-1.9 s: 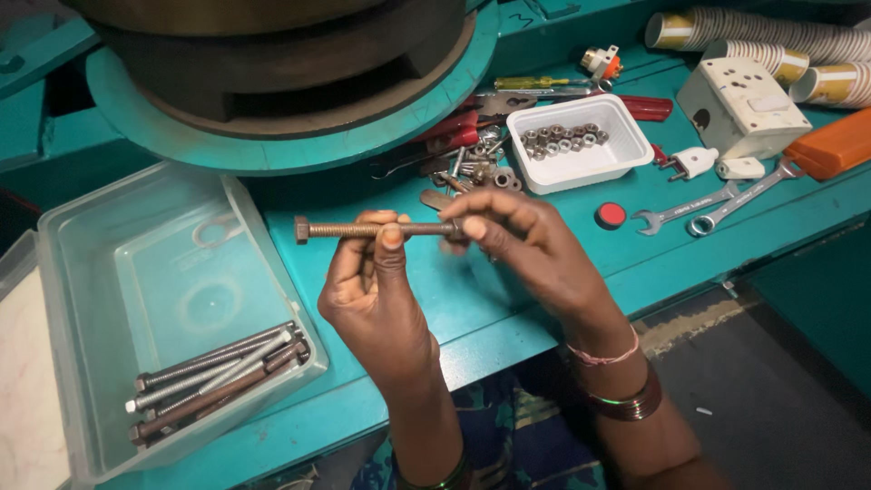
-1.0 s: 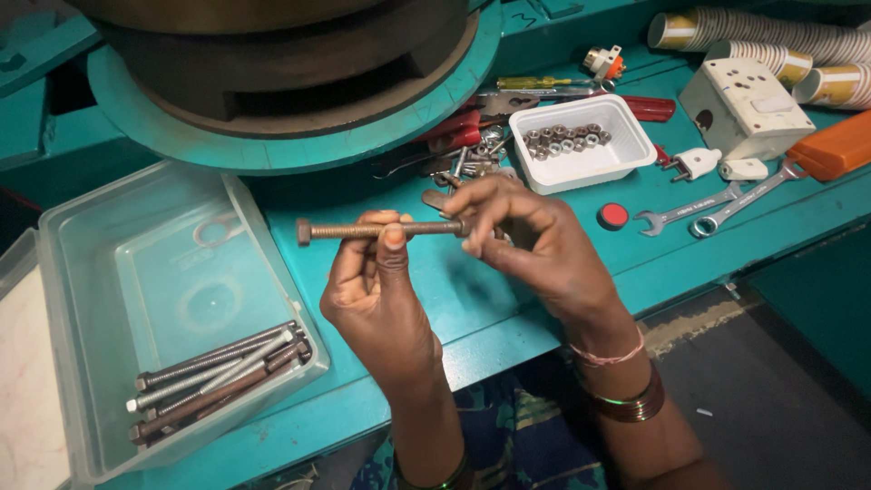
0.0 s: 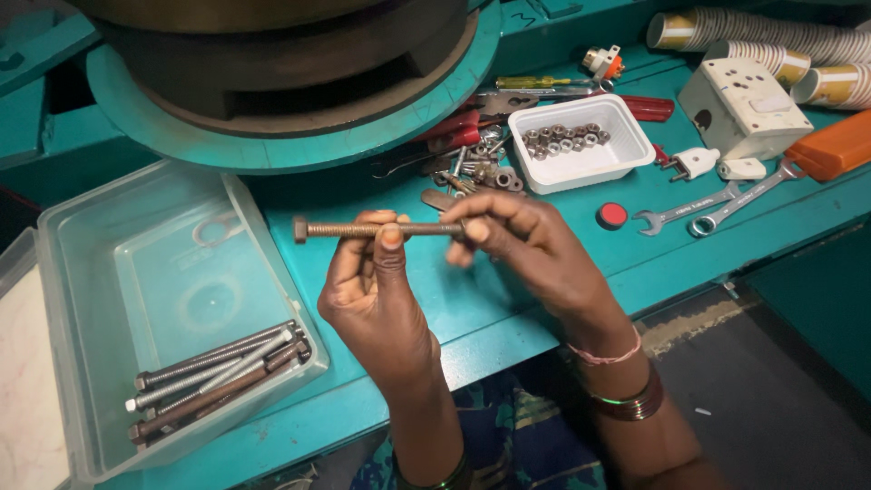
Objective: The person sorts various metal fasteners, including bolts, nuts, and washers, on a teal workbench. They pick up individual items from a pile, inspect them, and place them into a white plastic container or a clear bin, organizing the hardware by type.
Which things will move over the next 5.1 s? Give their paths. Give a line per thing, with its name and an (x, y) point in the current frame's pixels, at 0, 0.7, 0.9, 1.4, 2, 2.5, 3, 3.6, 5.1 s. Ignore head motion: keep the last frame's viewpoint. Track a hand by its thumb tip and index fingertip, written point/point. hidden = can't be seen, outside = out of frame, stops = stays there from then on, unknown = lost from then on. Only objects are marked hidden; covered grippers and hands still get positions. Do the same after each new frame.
long rusty hex bolt: (392, 230) (388, 230) (384, 230) (385, 231) (383, 231) (380, 231) (379, 230) stops
right hand: (463, 227)/(441, 219) (474, 245)/(461, 205) (460, 245)/(453, 215) (471, 257)/(465, 215) (466, 223)/(447, 211) (472, 241)/(477, 223) (483, 236)/(470, 196) (462, 241)/(456, 212) (466, 223)/(449, 207)

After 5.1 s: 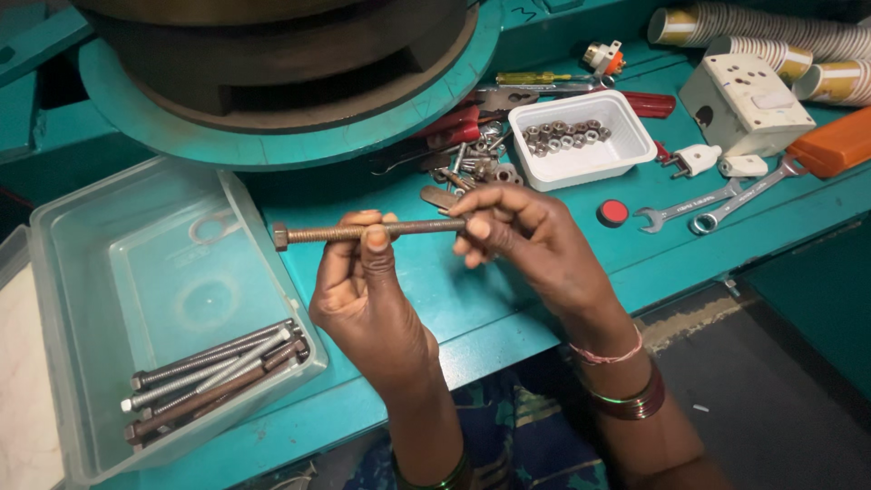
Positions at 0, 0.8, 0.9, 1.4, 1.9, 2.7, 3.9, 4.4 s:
right hand: (467, 223)/(449, 206) (470, 228)/(451, 206) (469, 238)/(471, 227) (467, 246)/(456, 207) (485, 224)/(462, 172) (482, 228)/(477, 227) (477, 219)/(450, 207) (477, 214)/(458, 205)

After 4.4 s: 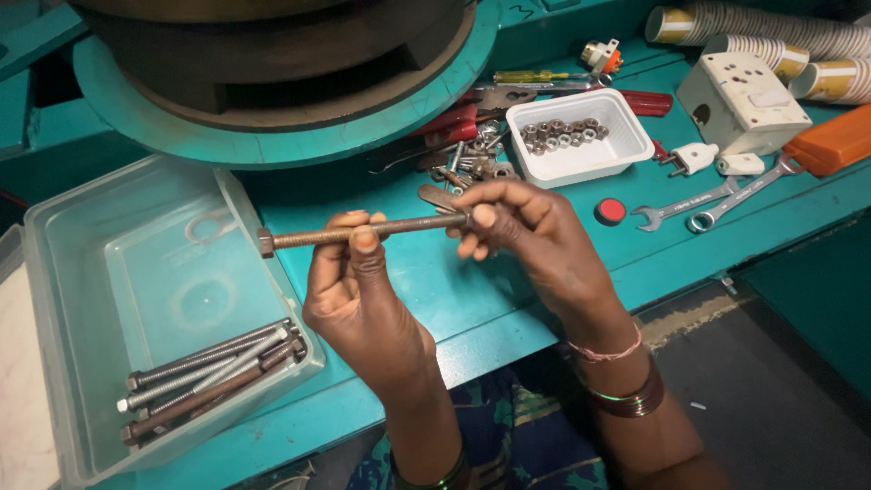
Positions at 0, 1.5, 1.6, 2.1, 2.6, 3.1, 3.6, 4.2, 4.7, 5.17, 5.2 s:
long rusty hex bolt: (363, 230) (409, 211) (409, 211) (414, 212) (415, 212) (415, 213) (415, 214) (421, 208) (450, 205) (290, 278) (270, 297)
dark hex nut: (468, 219) (599, 112) (581, 123) (571, 130) (570, 130) (587, 132) (578, 133) (591, 129) hidden hidden hidden
left hand: (369, 231)/(363, 215) (421, 200)/(418, 192) (421, 199)/(418, 191) (425, 198)/(422, 194) (427, 200)/(426, 195) (427, 202)/(424, 199) (426, 203)/(425, 200) (424, 200)/(420, 189) (447, 231)/(425, 220) (217, 318)/(213, 301) (178, 335)/(192, 318)
right hand: (475, 212)/(455, 203) (609, 124)/(604, 101) (587, 125)/(579, 110) (577, 125)/(569, 113) (570, 123)/(571, 113) (596, 119)/(592, 110) (594, 133)/(580, 119) (587, 99)/(583, 93) (446, 271)/(380, 201) (292, 345)/(206, 286) (273, 360)/(191, 305)

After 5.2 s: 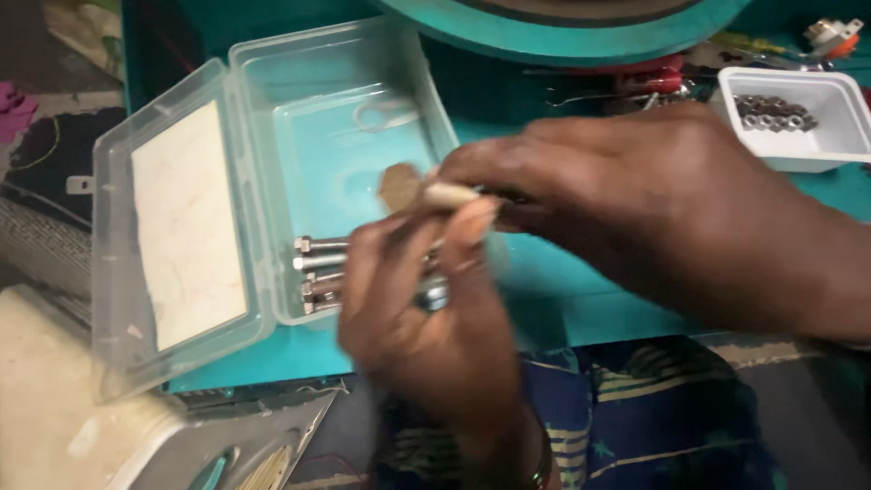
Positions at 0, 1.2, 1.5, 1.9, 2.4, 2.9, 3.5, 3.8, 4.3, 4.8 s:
long rusty hex bolt: (456, 199) (377, 294) (368, 302) (409, 273) stops
dark metal fitting with holes: (666, 132) (666, 132) (666, 132) hidden hidden hidden hidden hidden (702, 165) (804, 106)
flat curved metal spanner: (619, 158) (619, 158) (619, 158) (619, 158) (619, 158) (638, 139) (678, 141) (707, 142) (788, 101) (788, 101)
left hand: (467, 190)/(453, 184) (144, 389)/(192, 354) (130, 405)/(194, 367) (251, 329)/(319, 310) (472, 193)/(480, 192) (661, 123)/(651, 120) (709, 107)/(703, 103) (694, 95)/(694, 90) (690, 106)/(678, 88) (684, 121)/(687, 114)
right hand: (510, 245)/(455, 171) (388, 290)/(359, 281) (393, 277)/(347, 277) (515, 209)/(481, 178) (639, 150)/(621, 102) (625, 157)/(651, 85) (627, 193)/(630, 135) (644, 225)/(647, 156) (705, 189)/(706, 144) (805, 141)/(820, 80)

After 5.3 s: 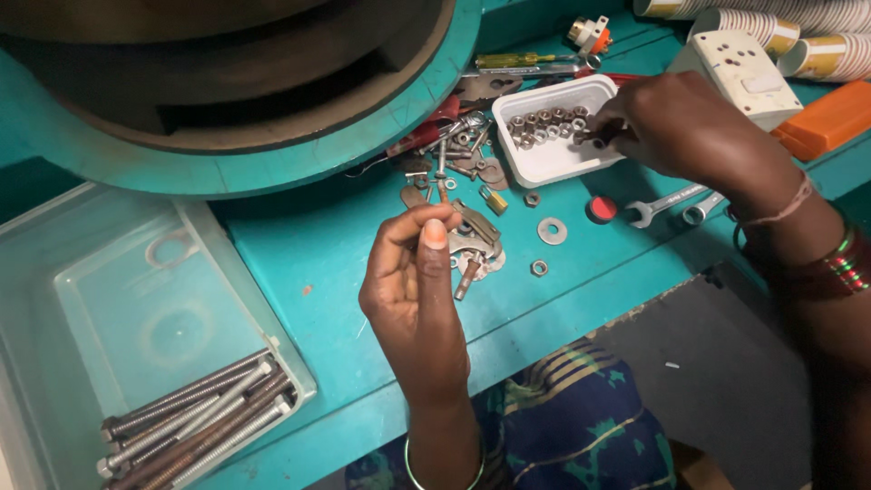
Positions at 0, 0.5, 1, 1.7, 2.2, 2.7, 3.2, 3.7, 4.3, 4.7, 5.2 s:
dark metal fitting with holes: (593, 136) (598, 139) (599, 144) (594, 142) (599, 144) (599, 142) (596, 144) (600, 121) (589, 155) (584, 143) (588, 142)
right hand: (615, 143)/(597, 122) (612, 143)/(610, 128) (607, 148)/(615, 126) (603, 149)/(606, 131) (617, 134)/(619, 89) (622, 136)/(619, 89) (590, 137)/(609, 112) (617, 103)/(641, 94) (620, 145)/(643, 129) (617, 142)/(606, 133) (639, 115)/(620, 104)

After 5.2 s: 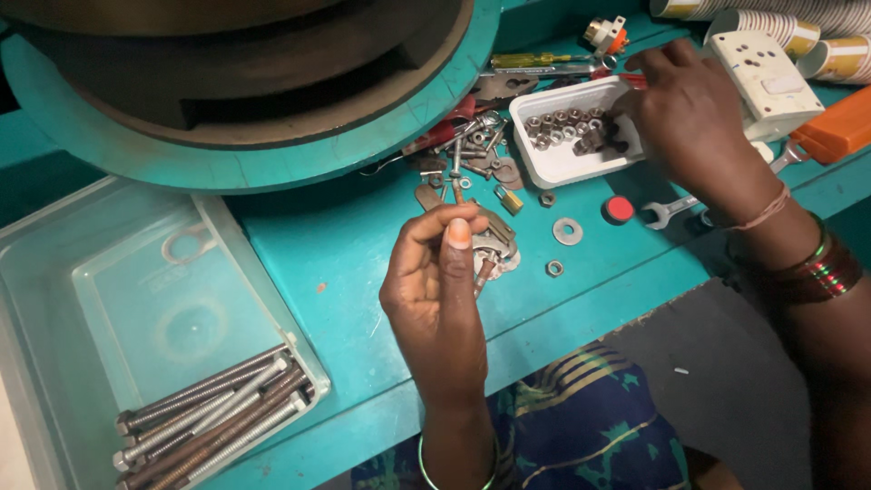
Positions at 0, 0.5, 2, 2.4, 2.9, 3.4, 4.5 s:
right hand: (650, 114)/(631, 103) (638, 110)/(621, 107) (623, 112)/(626, 97) (635, 101)/(620, 94) (634, 108)/(620, 90) (617, 123)/(625, 89) (614, 99)/(623, 88)

